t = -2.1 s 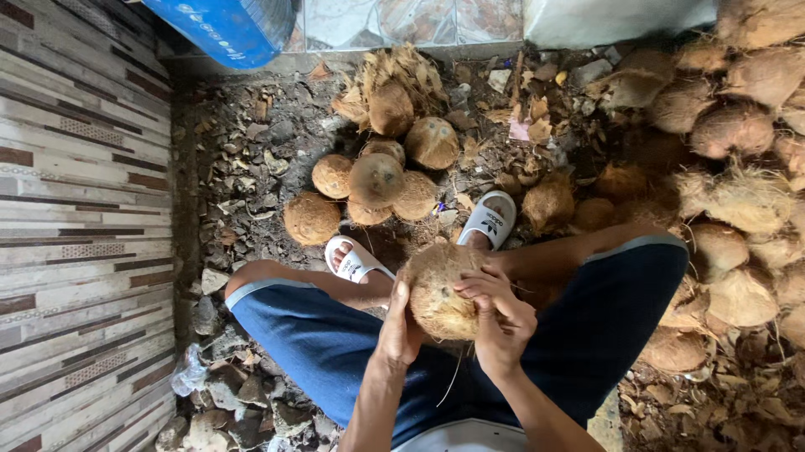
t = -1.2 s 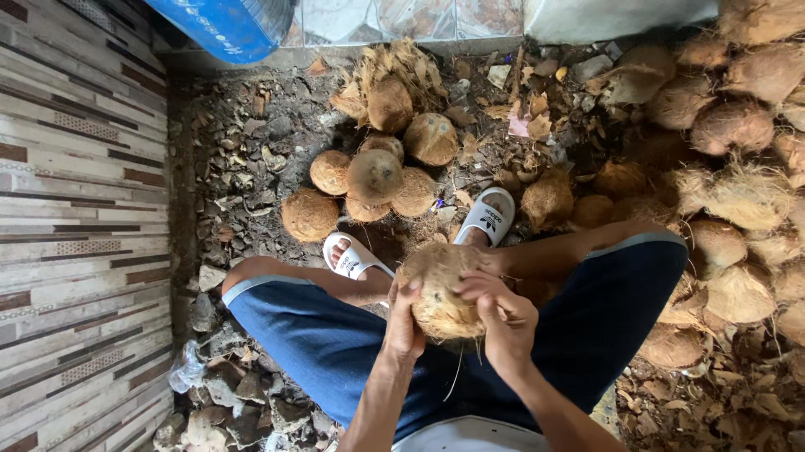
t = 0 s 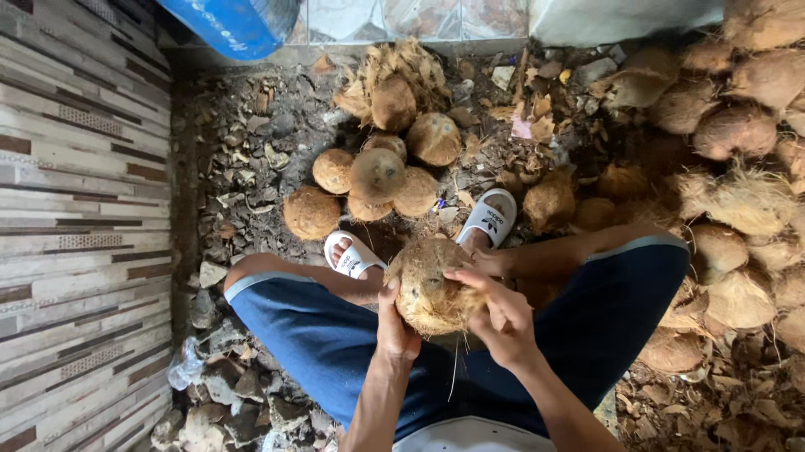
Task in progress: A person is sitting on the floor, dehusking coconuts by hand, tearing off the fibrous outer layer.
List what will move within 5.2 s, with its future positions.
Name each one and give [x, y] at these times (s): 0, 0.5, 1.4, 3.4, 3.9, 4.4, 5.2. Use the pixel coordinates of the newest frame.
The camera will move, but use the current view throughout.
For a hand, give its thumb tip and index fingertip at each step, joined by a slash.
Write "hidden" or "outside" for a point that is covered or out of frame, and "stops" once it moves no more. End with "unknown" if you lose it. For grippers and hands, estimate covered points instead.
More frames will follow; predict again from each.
brown fibrous coconut: [434, 286] [432, 285] [427, 278] hidden hidden [398, 234] [454, 289]
right hand: [468, 314]/[459, 280] [458, 287]/[454, 285] [491, 236]/[488, 230] [390, 70]/[419, 61] [388, 71]/[415, 62] [415, 151]/[403, 150] [504, 293]/[480, 267]

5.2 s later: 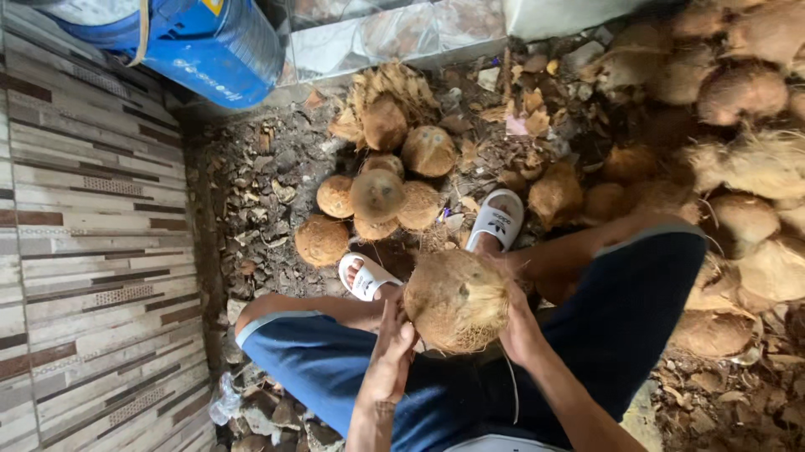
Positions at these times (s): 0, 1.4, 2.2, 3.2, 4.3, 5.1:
brown fibrous coconut: [455, 301] [447, 336] [440, 328] [436, 330] [447, 341] [447, 342]
left hand: [410, 335]/[411, 291] [428, 339]/[429, 303] [416, 322]/[425, 292] [422, 320]/[401, 294] [432, 327]/[426, 296] [433, 315]/[427, 291]
right hand: [508, 298]/[484, 274] [468, 359]/[459, 348] [463, 343]/[448, 338] [464, 354]/[443, 323] [454, 354]/[446, 357] [453, 367]/[447, 361]

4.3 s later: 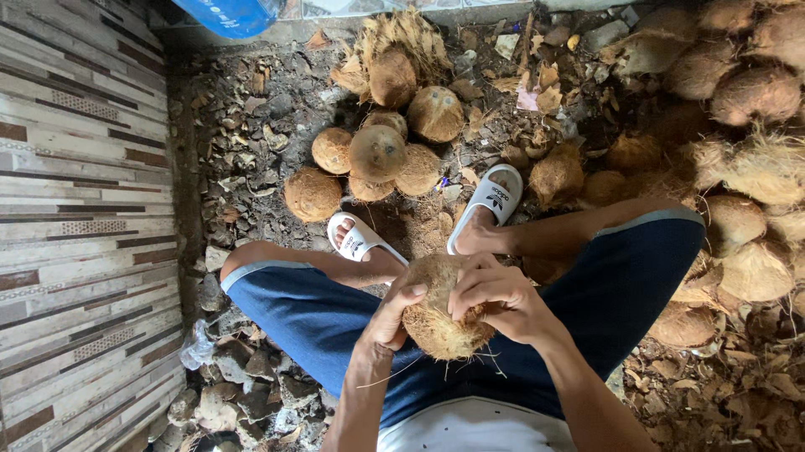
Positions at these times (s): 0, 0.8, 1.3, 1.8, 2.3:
brown fibrous coconut: [445, 305] [447, 306] [458, 281] [454, 287] [452, 289]
left hand: [429, 290]/[423, 260] [434, 278]/[425, 254] [454, 280]/[418, 245] [446, 286]/[412, 269] [434, 274]/[416, 256]
right hand: [457, 318]/[450, 319] [457, 329]/[451, 324] [482, 294]/[473, 297] [489, 286]/[476, 297] [526, 254]/[512, 267]

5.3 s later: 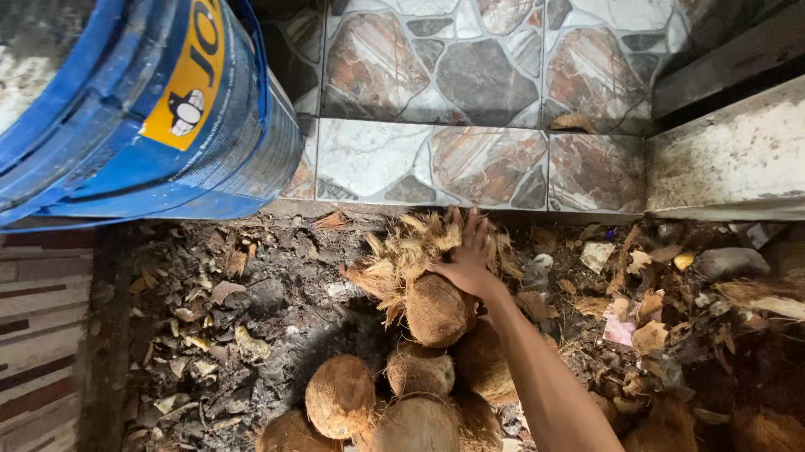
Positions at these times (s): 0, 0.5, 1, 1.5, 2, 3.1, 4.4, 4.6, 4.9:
right hand: [422, 274]/[450, 250] [441, 273]/[463, 226] outside/[518, 441] outside outside unknown

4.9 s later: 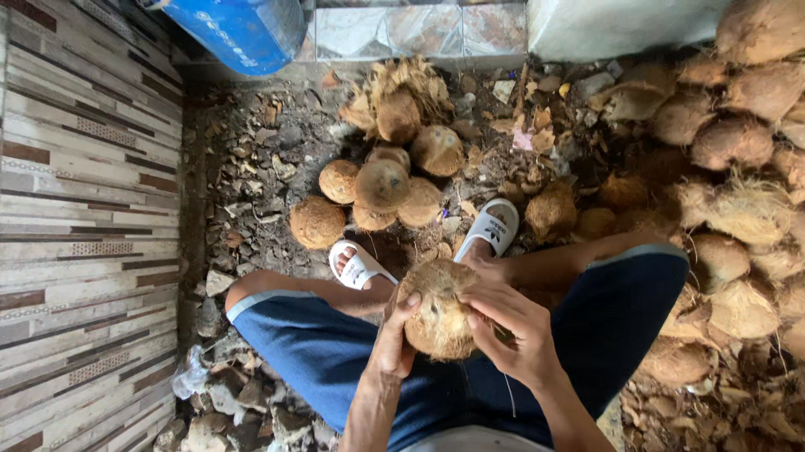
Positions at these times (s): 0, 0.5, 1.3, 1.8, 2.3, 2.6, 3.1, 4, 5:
brown fibrous coconut: [441, 309] [441, 309] [437, 305] [439, 304] [438, 300] stops
left hand: [419, 306]/[427, 282] [419, 305]/[423, 281] [413, 304]/[418, 278] [415, 304]/[420, 277] [408, 310]/[420, 275] [418, 299]/[424, 275] [423, 301]/[423, 274] [420, 295]/[419, 264] [415, 292]/[418, 266]
right hand: [468, 322]/[462, 307] [472, 312]/[460, 298] [468, 305]/[465, 300] [466, 302]/[458, 298] [471, 298]/[459, 304] [459, 324]/[451, 308] [486, 297]/[465, 314] [479, 294]/[457, 302] [459, 326]/[448, 309]

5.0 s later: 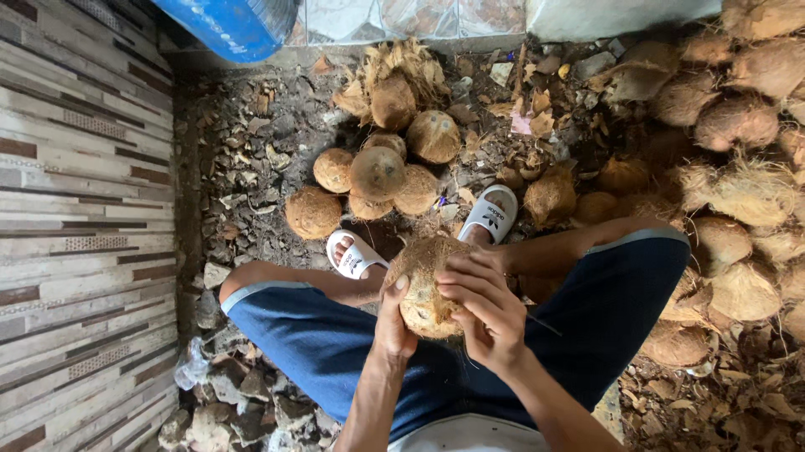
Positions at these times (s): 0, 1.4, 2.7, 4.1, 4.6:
brown fibrous coconut: [431, 286] [449, 292] [454, 292] [449, 280] [448, 284]
left hand: [408, 282]/[412, 255] [430, 292]/[441, 265] [433, 272]/[428, 260] [423, 264]/[428, 252] [424, 271]/[425, 253]
right hand: [450, 317]/[438, 299] [490, 299]/[461, 305] [503, 281]/[478, 309] [482, 266]/[468, 279] [483, 290]/[463, 281]

